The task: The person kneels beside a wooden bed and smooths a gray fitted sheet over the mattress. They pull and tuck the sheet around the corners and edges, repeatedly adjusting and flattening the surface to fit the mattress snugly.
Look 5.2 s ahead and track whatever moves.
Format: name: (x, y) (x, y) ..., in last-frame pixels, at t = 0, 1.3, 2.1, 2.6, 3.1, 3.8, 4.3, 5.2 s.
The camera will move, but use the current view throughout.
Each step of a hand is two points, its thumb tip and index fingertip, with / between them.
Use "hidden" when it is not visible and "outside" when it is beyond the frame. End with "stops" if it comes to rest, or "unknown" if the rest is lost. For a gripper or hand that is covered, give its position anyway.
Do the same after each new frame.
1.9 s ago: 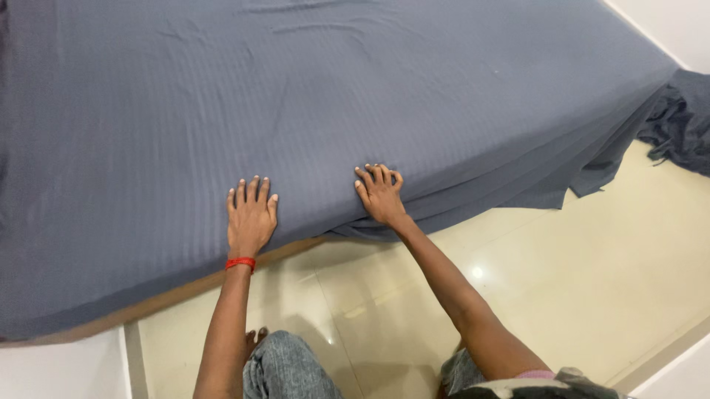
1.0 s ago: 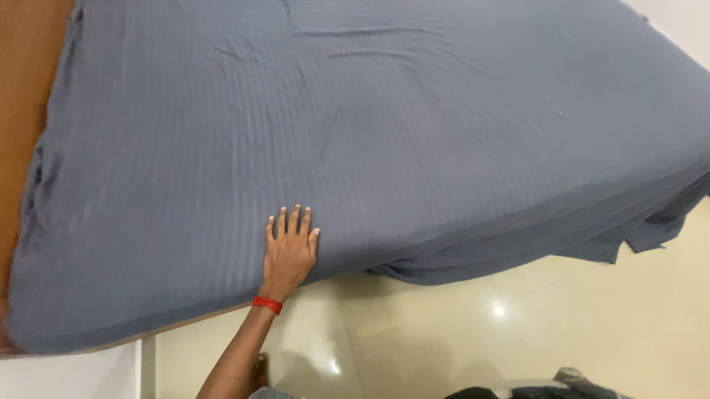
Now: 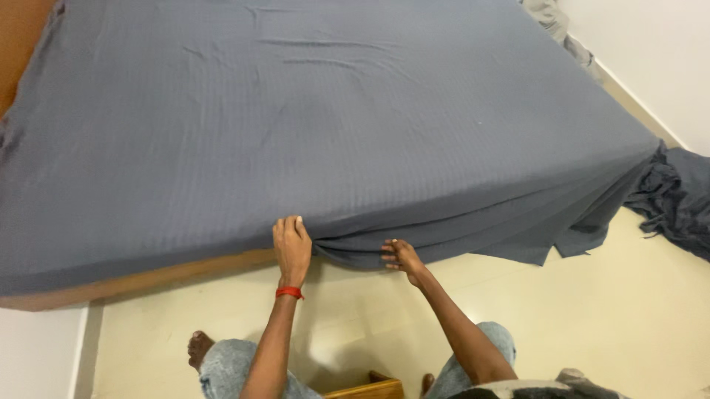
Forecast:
gray striped bed sheet: (327, 116) (347, 91) (338, 94) (335, 90) (338, 100) (331, 92) (340, 87) (337, 85)
left hand: (299, 219)/(298, 219) (246, 207)/(263, 198) (267, 188)/(280, 176) (277, 165)/(291, 156) (277, 170)/(290, 161) (253, 186)/(262, 176) (249, 187)/(257, 177) (252, 193)/(258, 183)
right hand: (394, 236)/(383, 240) (429, 181)/(418, 177) (432, 200)/(424, 190) (395, 200)/(394, 198) (393, 166)/(393, 160) (405, 155)/(402, 151) (413, 147)/(408, 145) (308, 217)/(302, 178)

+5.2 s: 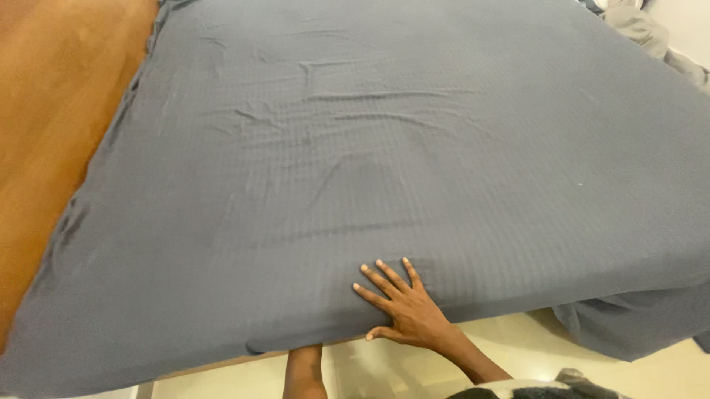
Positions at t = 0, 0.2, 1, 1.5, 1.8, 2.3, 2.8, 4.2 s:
gray striped bed sheet: (399, 166) (400, 182) (381, 143) (378, 141) (373, 145) (367, 132) (372, 131) (345, 138)
left hand: (308, 288)/(313, 275) (303, 295)/(310, 281) (267, 336)/(275, 326) (242, 304)/(240, 299) (220, 315)/(221, 313) (193, 304)/(195, 309) (193, 308)/(186, 307) (155, 320)/(153, 323)
right hand: (375, 342)/(364, 291) (366, 354)/(346, 298) (350, 298)/(344, 237) (328, 293)/(302, 238) (310, 284)/(304, 236) (291, 260)/(289, 231) (285, 255)/(283, 227) (260, 268)/(259, 245)

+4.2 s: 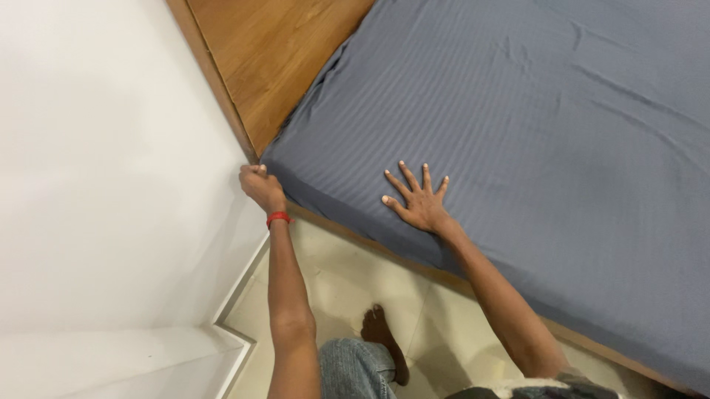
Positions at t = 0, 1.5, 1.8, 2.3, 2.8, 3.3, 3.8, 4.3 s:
gray striped bed sheet: (566, 155) (629, 236) (618, 230) (625, 211) (624, 197) (653, 213) (678, 215) (693, 214)
left hand: (262, 169)/(261, 171) (622, 364)/(614, 321) (658, 371)/(655, 336) (703, 352)/(699, 320) outside (686, 373)/(693, 348) (690, 377)/(697, 351) (682, 372)/(692, 347)
right hand: (384, 201)/(388, 175) (699, 391)/outside outside outside outside (699, 378)/outside outside outside

